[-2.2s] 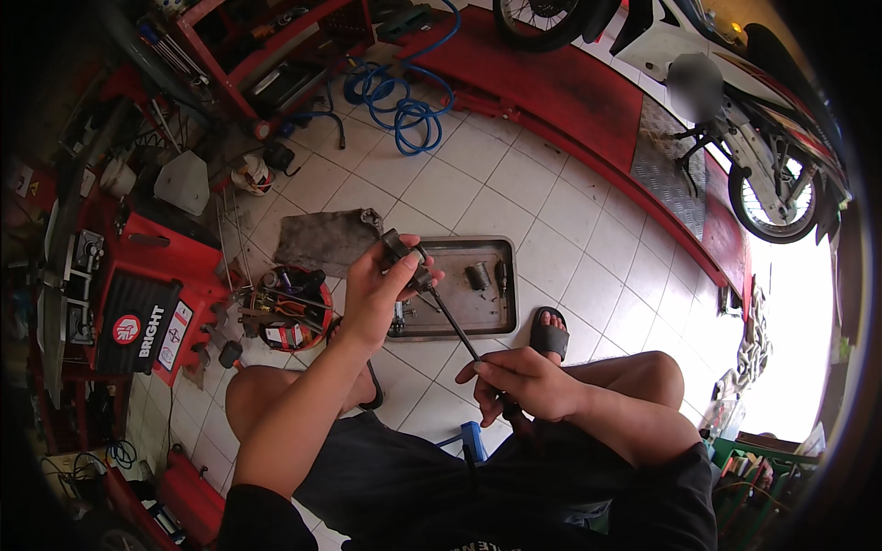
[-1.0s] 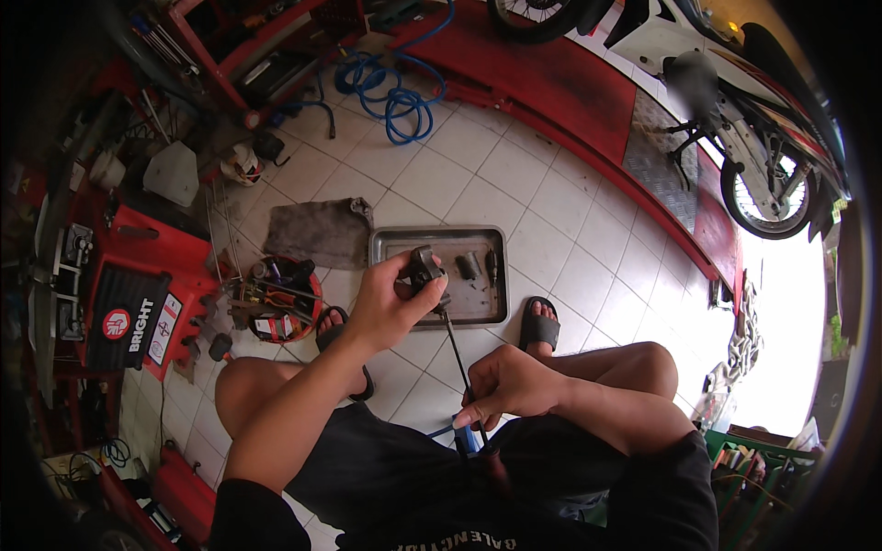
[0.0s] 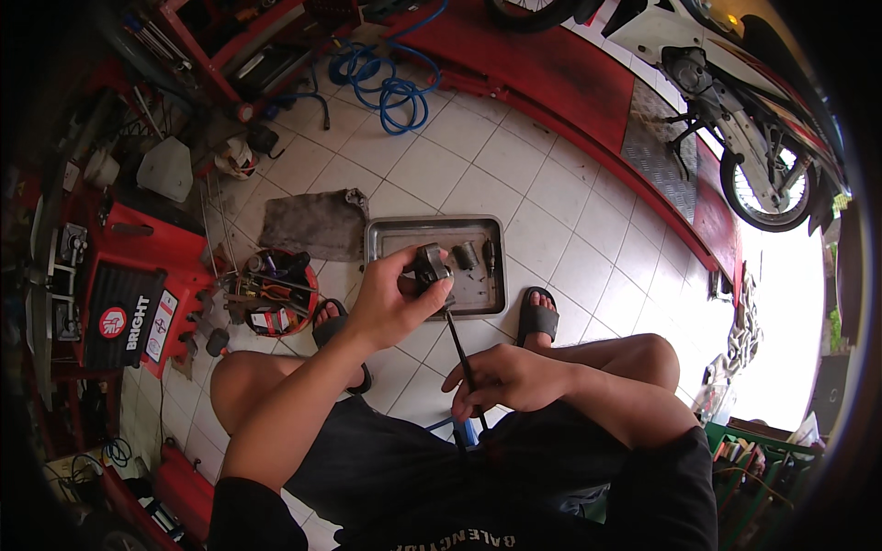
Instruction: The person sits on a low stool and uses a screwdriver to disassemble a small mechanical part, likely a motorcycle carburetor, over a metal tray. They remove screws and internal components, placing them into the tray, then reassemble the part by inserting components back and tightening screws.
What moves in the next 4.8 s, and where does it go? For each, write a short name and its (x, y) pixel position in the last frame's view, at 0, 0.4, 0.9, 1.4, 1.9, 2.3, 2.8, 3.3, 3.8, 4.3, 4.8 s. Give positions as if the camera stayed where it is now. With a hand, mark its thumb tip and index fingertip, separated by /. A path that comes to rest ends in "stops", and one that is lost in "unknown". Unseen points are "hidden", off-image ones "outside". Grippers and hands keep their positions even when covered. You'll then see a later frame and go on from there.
small dark metal motor housing: (430, 269) (431, 269) (434, 267) (435, 266) (436, 276) (435, 274) (453, 252) (403, 223) (345, 210) (352, 211) (349, 204)
long screwdriver with dark red handle: (471, 386) (466, 383) (466, 382) (465, 381) (468, 381) (489, 350) (524, 306) (552, 267) (504, 325) (505, 325) (552, 225)
left hand: (445, 285)/(443, 258) (445, 286)/(443, 256) (448, 285)/(445, 254) (450, 285)/(447, 253) (439, 269)/(448, 264) (435, 257)/(449, 258) (460, 252)/(458, 243) (393, 204)/(405, 212) (324, 187)/(351, 193) (330, 189)/(357, 196) (322, 183)/(348, 187)
right hand: (463, 405)/(456, 396) (457, 406)/(457, 385) (457, 399)/(460, 387) (455, 398)/(460, 385) (456, 387)/(454, 383) (473, 346)/(470, 346) (472, 286)/(490, 280) (513, 236)/(524, 250) (498, 296)/(504, 303) (505, 296)/(511, 302) (539, 213)/(534, 225)

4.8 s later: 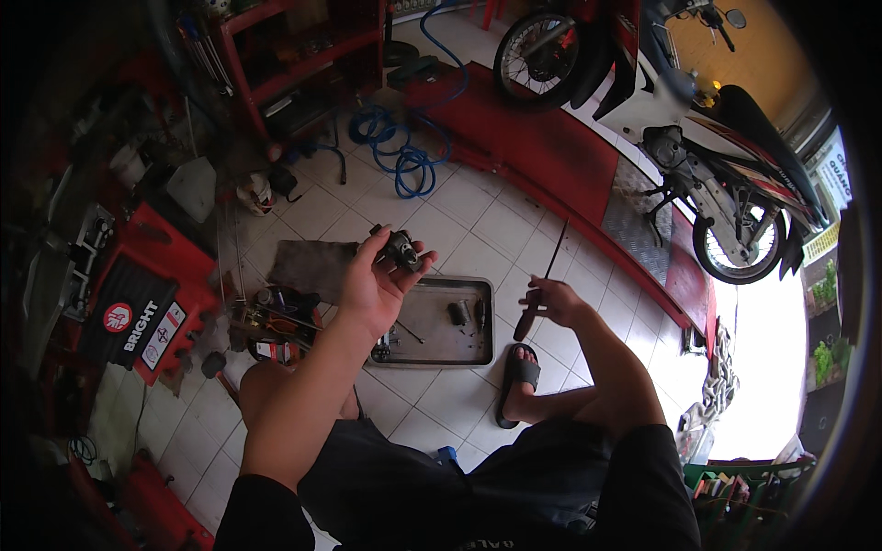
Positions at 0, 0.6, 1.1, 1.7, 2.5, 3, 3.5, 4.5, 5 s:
small dark metal motor housing: (398, 251) (446, 295) (443, 288) (421, 280) (433, 288) (434, 288) (441, 292) (447, 297) (439, 291)
long screwdriver with dark red handle: (542, 287) (511, 319) (513, 324) (530, 308) (528, 316) (529, 317) (540, 324) (544, 334) (542, 332)
small dark metal insert: hidden hidden hidden (487, 306) (512, 328) (477, 316) (478, 318) (473, 328) (479, 319)
left hand: (380, 230)/(398, 237) (439, 275)/(450, 287) (437, 275)/(447, 274) (400, 257)/(431, 268) (415, 268)/(446, 272) (417, 270)/(448, 270) (428, 293)/(443, 262) (430, 301)/(457, 264) (438, 295)/(443, 261)
right hand: (531, 276)/(527, 286) (458, 323)/(471, 302) (463, 311)/(474, 298) (491, 318)/(487, 304) (522, 334)/(497, 325) (475, 327)/(475, 309) (470, 330)/(476, 309) (470, 344)/(478, 320) (468, 333)/(481, 312)

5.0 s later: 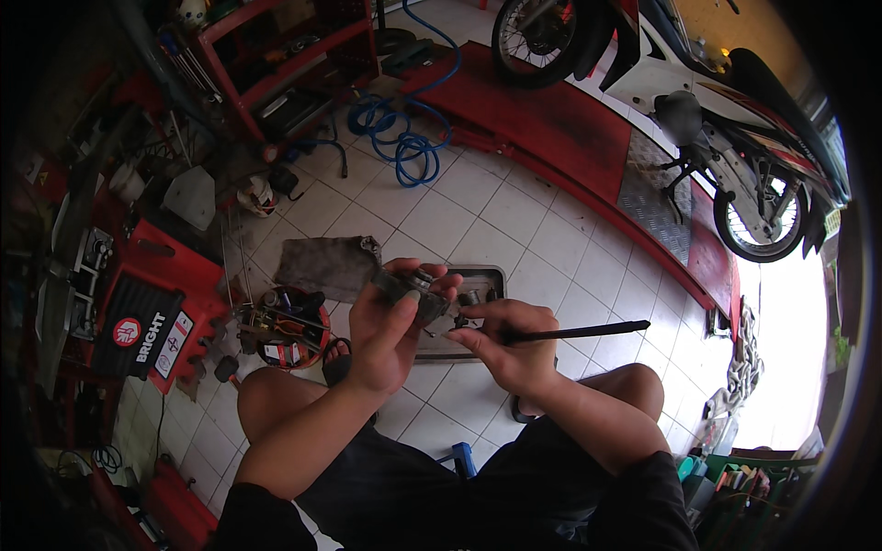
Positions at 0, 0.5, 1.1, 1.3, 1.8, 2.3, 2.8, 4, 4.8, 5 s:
small dark metal motor housing: (413, 295) (414, 293) (419, 290) (428, 290) (435, 293) (424, 304) (421, 316) (428, 326) stops
long screwdriver with dark red handle: (537, 335) (537, 338) (536, 336) (530, 315) (525, 312) (527, 313) (529, 314) (542, 320) (542, 325) (547, 334)
small dark metal insert: (464, 322) (467, 320) (466, 318) (467, 302) (477, 293) (475, 297) (471, 315) (482, 328) (468, 336) (464, 333)
left hand: (410, 300)/(418, 260) (416, 299)/(420, 263) (424, 302)/(430, 268) (411, 290)/(429, 262) (428, 310)/(431, 267) (427, 309)/(430, 267) (428, 323)/(437, 270) (441, 347)/(456, 286) stops
right hand: (453, 338)/(467, 314) (454, 333)/(471, 311) (457, 332)/(469, 311) (464, 318)/(469, 302) (475, 307)/(475, 299) (476, 307)/(477, 300) (471, 326)/(473, 314) (479, 342)/(481, 325) (464, 355)/(472, 333) (461, 353)/(468, 328)

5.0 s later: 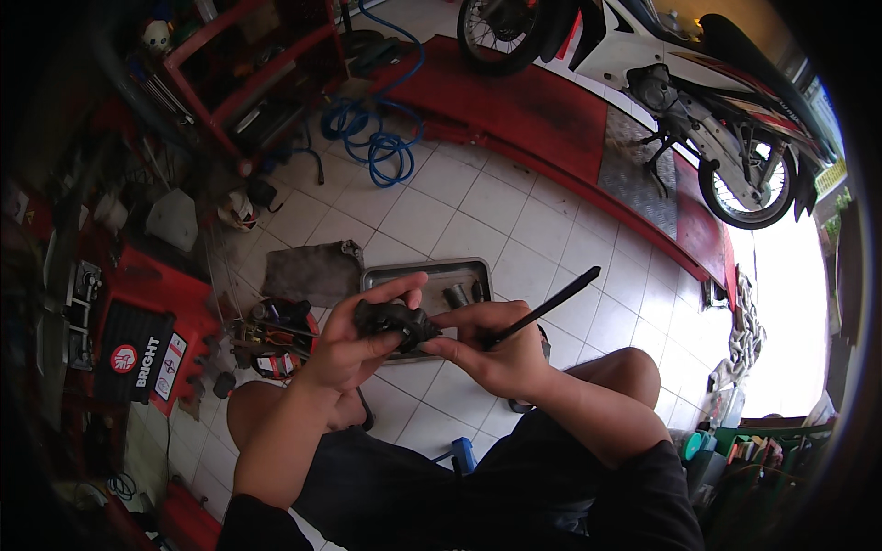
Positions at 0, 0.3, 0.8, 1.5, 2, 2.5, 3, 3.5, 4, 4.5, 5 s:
small dark metal motor housing: (394, 322) (402, 333) (415, 312) (415, 317) (333, 261) (283, 261) (299, 248) (286, 229) (369, 279) (380, 274) (379, 279)
long screwdriver with dark red handle: (518, 325) (509, 329) (480, 362) (488, 396) (526, 273) (489, 332) (492, 331) (504, 285) (495, 309) (492, 288) (486, 324)
left hand: (400, 344)/(419, 279) (413, 354)/(428, 288) (402, 322)/(435, 270) (390, 318)/(436, 279) (294, 267)/(345, 225) (253, 262)/(292, 232) (272, 253)/(291, 225) (259, 238)/(278, 211) (347, 282)/(370, 239) (363, 277)/(379, 234) (366, 281)/(380, 238)
right hand: (430, 351)/(435, 326) (438, 355)/(444, 339) (431, 340)/(438, 309) (433, 348)/(429, 325) (493, 261)/(493, 270) (488, 337)/(491, 340) (488, 330)/(492, 336) (485, 291)/(494, 287) (416, 301)/(410, 282) (421, 290)/(416, 274) (419, 292)/(420, 273)

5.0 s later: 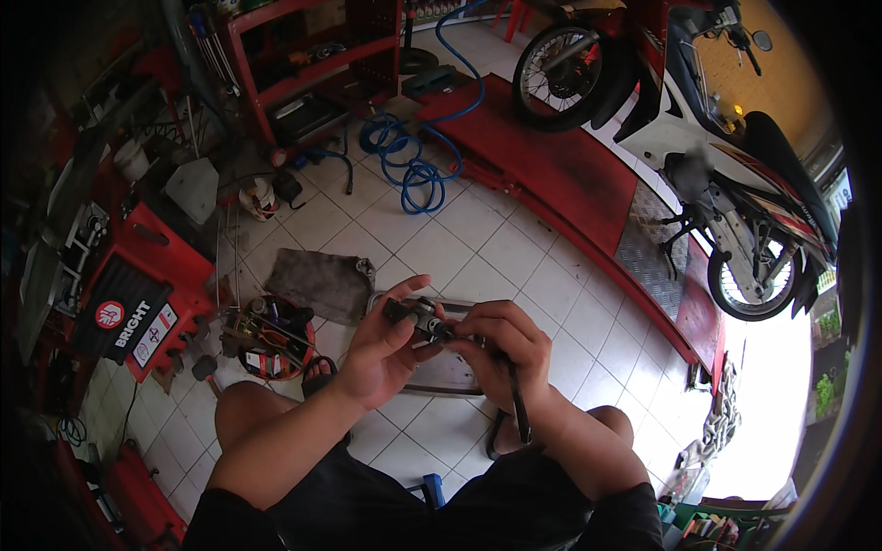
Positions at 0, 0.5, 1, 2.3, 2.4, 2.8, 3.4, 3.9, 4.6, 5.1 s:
small dark metal motor housing: (418, 321) (420, 322) (416, 313) (426, 306) (427, 309) (435, 323) (442, 348) (445, 349) (442, 353) (448, 360)
long screwdriver with dark red handle: (514, 386) (495, 391) (494, 360) (580, 297) (572, 290) (575, 280) (600, 302) (597, 304) (599, 313) (597, 330)
left hand: (409, 322)/(425, 278) (411, 320)/(427, 282) (398, 302)/(420, 276) (402, 293)/(424, 283) (406, 294)/(427, 284) (414, 307)/(435, 301) (421, 331)/(442, 328) (423, 334)/(443, 331) (425, 336)/(444, 339) (432, 341)/(451, 347)
right hand: (454, 342)/(463, 326) (450, 346)/(466, 331) (458, 337)/(477, 323) (564, 309)/(567, 295) (566, 297)/(562, 286) (589, 281)/(589, 262) (592, 308)/(590, 293) (586, 309)/(583, 295) (545, 332)/(545, 309) (535, 350)/(541, 319)

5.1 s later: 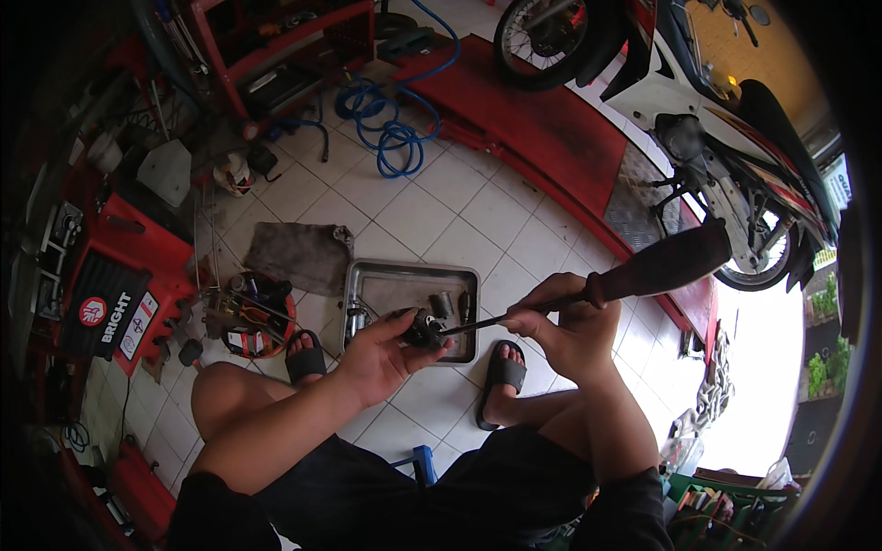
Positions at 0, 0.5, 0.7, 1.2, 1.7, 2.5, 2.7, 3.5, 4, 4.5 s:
small dark metal motor housing: (423, 329) (422, 327) (425, 338) (420, 335) (414, 333) (375, 262) (372, 266) (385, 263) (441, 336) (431, 327)
long screwdriver with dark red handle: (584, 295) (583, 321) (590, 310) (594, 328) (593, 329) (492, 340) (483, 341) (504, 309) (533, 310) (503, 372)
left hand: (404, 309)/(426, 314) (407, 307)/(428, 314) (414, 315)/(436, 321) (407, 313)/(432, 319) (400, 308)/(421, 317) (354, 242)/(372, 247) (351, 246)/(369, 250) (369, 245)/(385, 251) (427, 312)/(450, 314) (435, 329)/(438, 301)
right hand: (514, 318)/(520, 282) (520, 330)/(498, 331) (522, 325)/(507, 332) (524, 342)/(519, 343) (521, 336)/(515, 338) (481, 340)/(485, 339) (473, 338)/(478, 338) (492, 312)/(499, 310) (489, 318)/(483, 299) (473, 351)/(469, 338)

